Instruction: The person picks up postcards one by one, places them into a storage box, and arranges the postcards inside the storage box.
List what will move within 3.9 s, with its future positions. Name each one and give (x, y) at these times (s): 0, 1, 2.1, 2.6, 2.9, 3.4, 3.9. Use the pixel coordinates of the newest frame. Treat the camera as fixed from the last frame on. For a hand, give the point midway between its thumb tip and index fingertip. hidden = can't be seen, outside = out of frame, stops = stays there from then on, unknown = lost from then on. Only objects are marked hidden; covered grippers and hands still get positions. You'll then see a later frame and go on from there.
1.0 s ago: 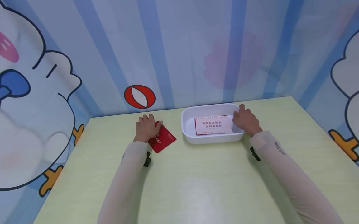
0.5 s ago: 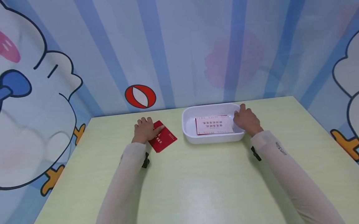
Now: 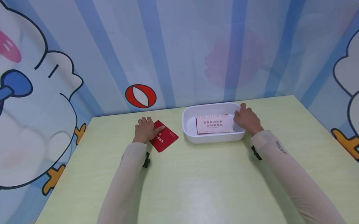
red postcard with small white text: (161, 134) (161, 134) (162, 132) (163, 129) (165, 126) (170, 124) hidden
left hand: (158, 124) (157, 125) (153, 119) (154, 119) (156, 118) (160, 114) unknown

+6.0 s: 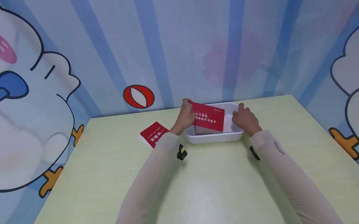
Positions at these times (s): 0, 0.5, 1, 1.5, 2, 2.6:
red postcard with small white text: (207, 116) (211, 118) (212, 119) (214, 120) (215, 122) hidden
left hand: (191, 105) (194, 107) (196, 108) (196, 110) (197, 111) unknown

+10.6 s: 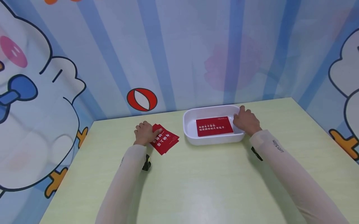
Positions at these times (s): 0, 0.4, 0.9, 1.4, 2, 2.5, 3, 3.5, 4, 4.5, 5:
red postcard with large white characters: (161, 136) (160, 136) (160, 136) (162, 132) (166, 125) (177, 122) (186, 121) (198, 118) (207, 115) (210, 115) (212, 117)
left hand: (155, 128) (154, 126) (151, 127) (153, 124) (156, 118) (165, 114) (173, 111) (180, 108) (189, 107) (193, 108) (195, 108)

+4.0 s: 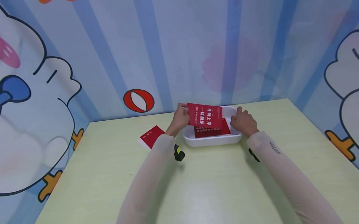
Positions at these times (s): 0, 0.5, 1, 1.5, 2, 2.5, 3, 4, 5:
red postcard with large white characters: (204, 116) (207, 117) (209, 118) (211, 119) (211, 121) (211, 122) (212, 124) (212, 126) hidden
left hand: (187, 108) (190, 109) (192, 109) (193, 110) (194, 110) (196, 112) (195, 114) (196, 116) unknown

